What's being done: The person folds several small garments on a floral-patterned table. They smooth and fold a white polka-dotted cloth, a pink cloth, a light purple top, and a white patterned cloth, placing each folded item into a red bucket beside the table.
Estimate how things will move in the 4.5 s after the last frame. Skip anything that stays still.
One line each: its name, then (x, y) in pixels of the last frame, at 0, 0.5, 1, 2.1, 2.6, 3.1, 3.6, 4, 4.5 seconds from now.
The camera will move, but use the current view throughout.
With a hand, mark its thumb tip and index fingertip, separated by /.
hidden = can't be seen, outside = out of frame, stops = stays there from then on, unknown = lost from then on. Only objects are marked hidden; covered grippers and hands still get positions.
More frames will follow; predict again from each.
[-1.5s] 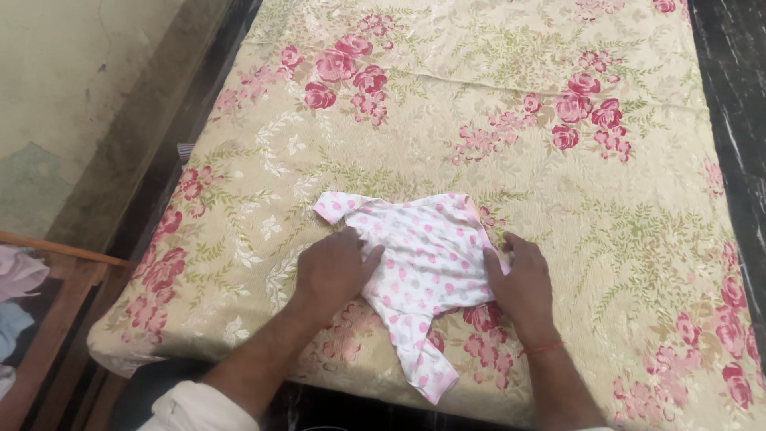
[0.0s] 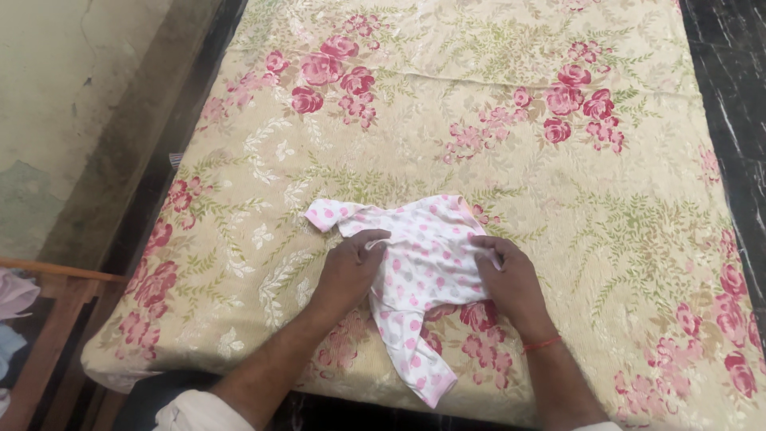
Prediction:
left hand: (385, 251)/(384, 238) (382, 259)/(378, 237) (377, 236)/(373, 214) (419, 287)/(413, 255) (416, 281)/(411, 261) (407, 271)/(398, 248) (406, 269)/(399, 246) (386, 250)/(379, 231) (368, 235)/(372, 225)
right hand: (478, 257)/(474, 242) (480, 255)/(481, 239) (496, 242)/(495, 236) (446, 273)/(449, 249) (447, 273)/(451, 249) (450, 274)/(453, 249) (448, 272)/(452, 248) (464, 264)/(466, 244) (397, 335)/(377, 309)

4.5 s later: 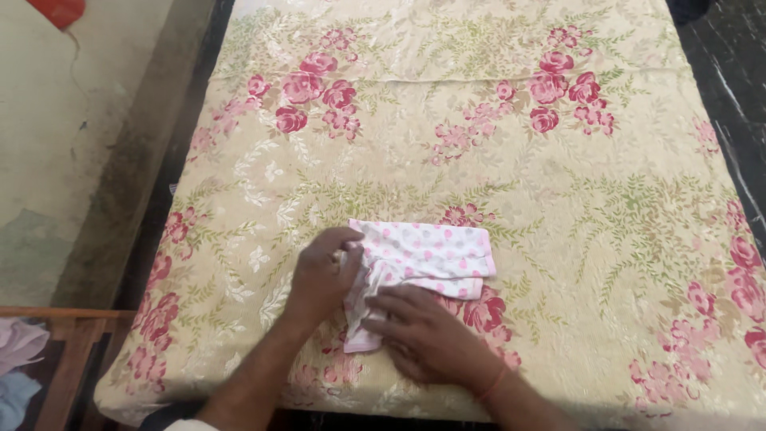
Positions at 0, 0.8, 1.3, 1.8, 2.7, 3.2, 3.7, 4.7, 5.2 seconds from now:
white polka-dotted baby top: (413, 257) (411, 261) (413, 261) (409, 256) (412, 262) (412, 262) (419, 261) (420, 260) (394, 250)
left hand: (356, 249)/(360, 238) (374, 259)/(379, 245) (384, 280)/(383, 257) (367, 260)/(367, 252) (373, 264)/(365, 255) (352, 253)/(354, 249) (402, 281)/(399, 264) (422, 322)/(413, 278) (400, 299)/(397, 267)
right hand: (392, 346)/(369, 323) (439, 272)/(442, 262) (444, 277)/(450, 263) (446, 268)/(455, 266) (378, 348)/(370, 329) (421, 295)/(409, 288) (468, 263)/(478, 236) (463, 257)/(459, 256) (434, 278)/(428, 250)

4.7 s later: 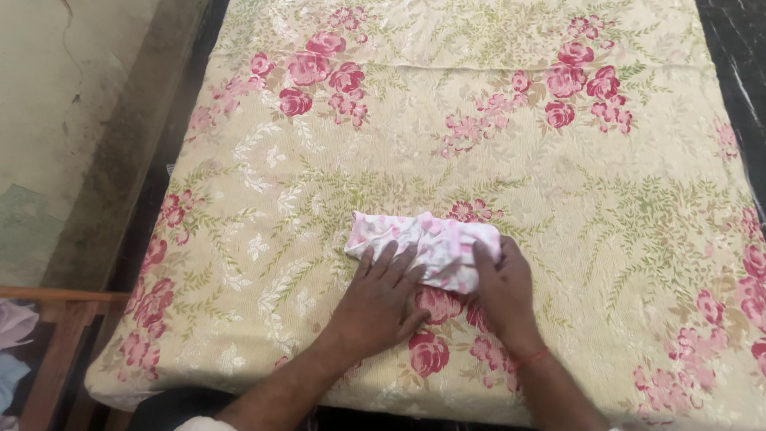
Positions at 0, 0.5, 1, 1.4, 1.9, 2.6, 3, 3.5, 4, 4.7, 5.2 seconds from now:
white polka-dotted baby top: (426, 248) (400, 236) (399, 236) (399, 224) (412, 215) (419, 177) stops
left hand: (427, 313)/(418, 266) (406, 289)/(404, 256) (397, 272)/(393, 239) (384, 262)/(379, 229) (415, 234)/(389, 192) (402, 217)/(388, 172) (407, 222)/(390, 176) (399, 219)/(388, 175) (411, 216)/(390, 175) (415, 217)/(390, 183) (413, 218)/(388, 183)
right hand: (473, 248)/(468, 245) (441, 269)/(436, 238) (422, 289)/(416, 262) (427, 282)/(425, 255) (459, 214)/(477, 186) (478, 194)/(485, 163) (485, 170)/(491, 146) (566, 181)/(591, 161) (569, 210)/(598, 182) (565, 214)/(596, 185) (564, 214)/(594, 185)

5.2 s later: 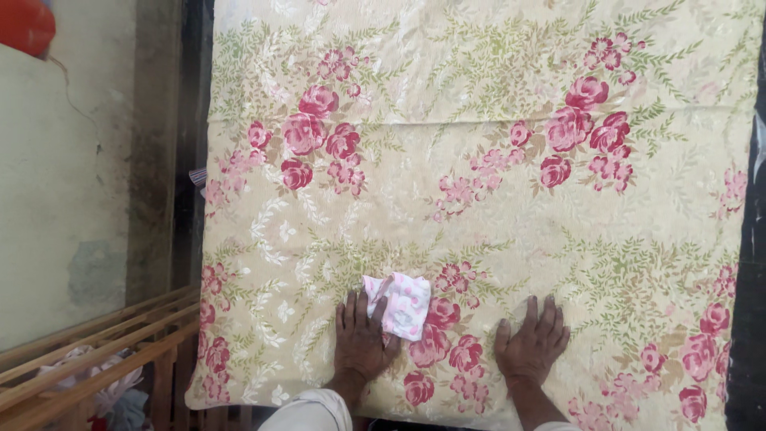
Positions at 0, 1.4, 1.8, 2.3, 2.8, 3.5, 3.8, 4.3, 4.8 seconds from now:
left hand: (396, 335)/(379, 297) (394, 333)/(381, 294) (394, 337)/(382, 295) (395, 341)/(381, 301) (394, 343)/(376, 304) (397, 348)/(376, 313) (396, 368)/(375, 332) (397, 395)/(376, 363) (405, 400)/(378, 369)
right hand: (504, 323)/(534, 298) (502, 323)/(535, 299) (505, 326)/(537, 303) (504, 332)/(532, 311) (501, 335)/(520, 315) (500, 338)/(518, 321) (504, 354)/(524, 338) (508, 379)/(533, 363) (512, 385)/(537, 368)

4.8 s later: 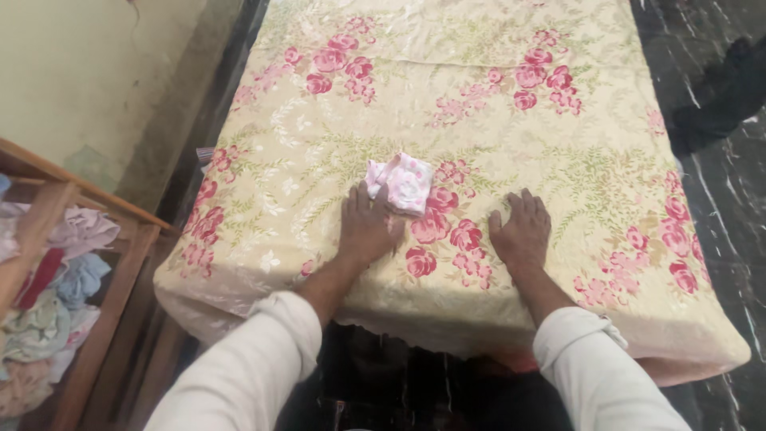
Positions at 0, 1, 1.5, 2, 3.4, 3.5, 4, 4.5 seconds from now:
left hand: (401, 222)/(380, 183) (413, 202)/(403, 172) (409, 280)/(412, 227) (407, 283)/(411, 281) (399, 271)/(416, 267) (399, 270)/(417, 267) (447, 299)/(463, 309) (404, 160)/(395, 158)
right hand: (494, 213)/(511, 194) (419, 207)/(430, 185) (417, 274)/(420, 223) (447, 243)/(454, 230) (425, 209)/(430, 204) (428, 208)/(433, 205) (436, 185)/(438, 197) (423, 171)/(437, 165)

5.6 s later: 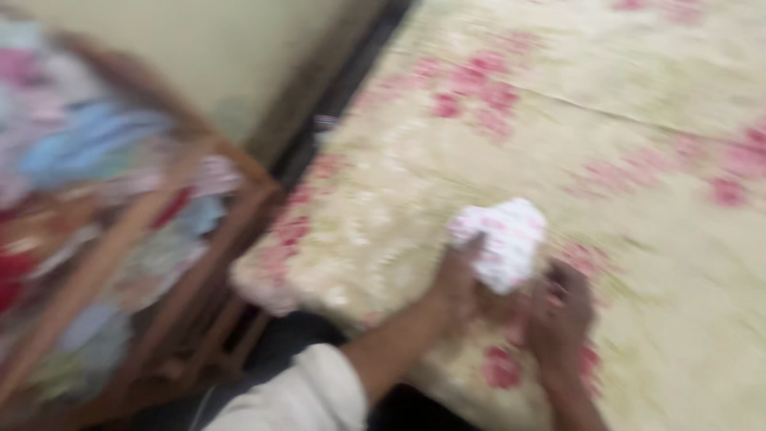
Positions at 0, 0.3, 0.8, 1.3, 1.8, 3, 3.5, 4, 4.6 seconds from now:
white polka-dotted baby top: (503, 242) (491, 228) (339, 157) outside hidden hidden hidden hidden hidden
left hand: (483, 234)/(501, 231) (472, 223)/(479, 214) (297, 156)/(325, 144) outside outside (576, 409)/(578, 384) (554, 396)/(559, 380) (560, 402)/(570, 393) (571, 413)/(581, 402)
right hand: (535, 280)/(545, 266) (495, 285)/(503, 286) (504, 278)/(505, 273) unknown

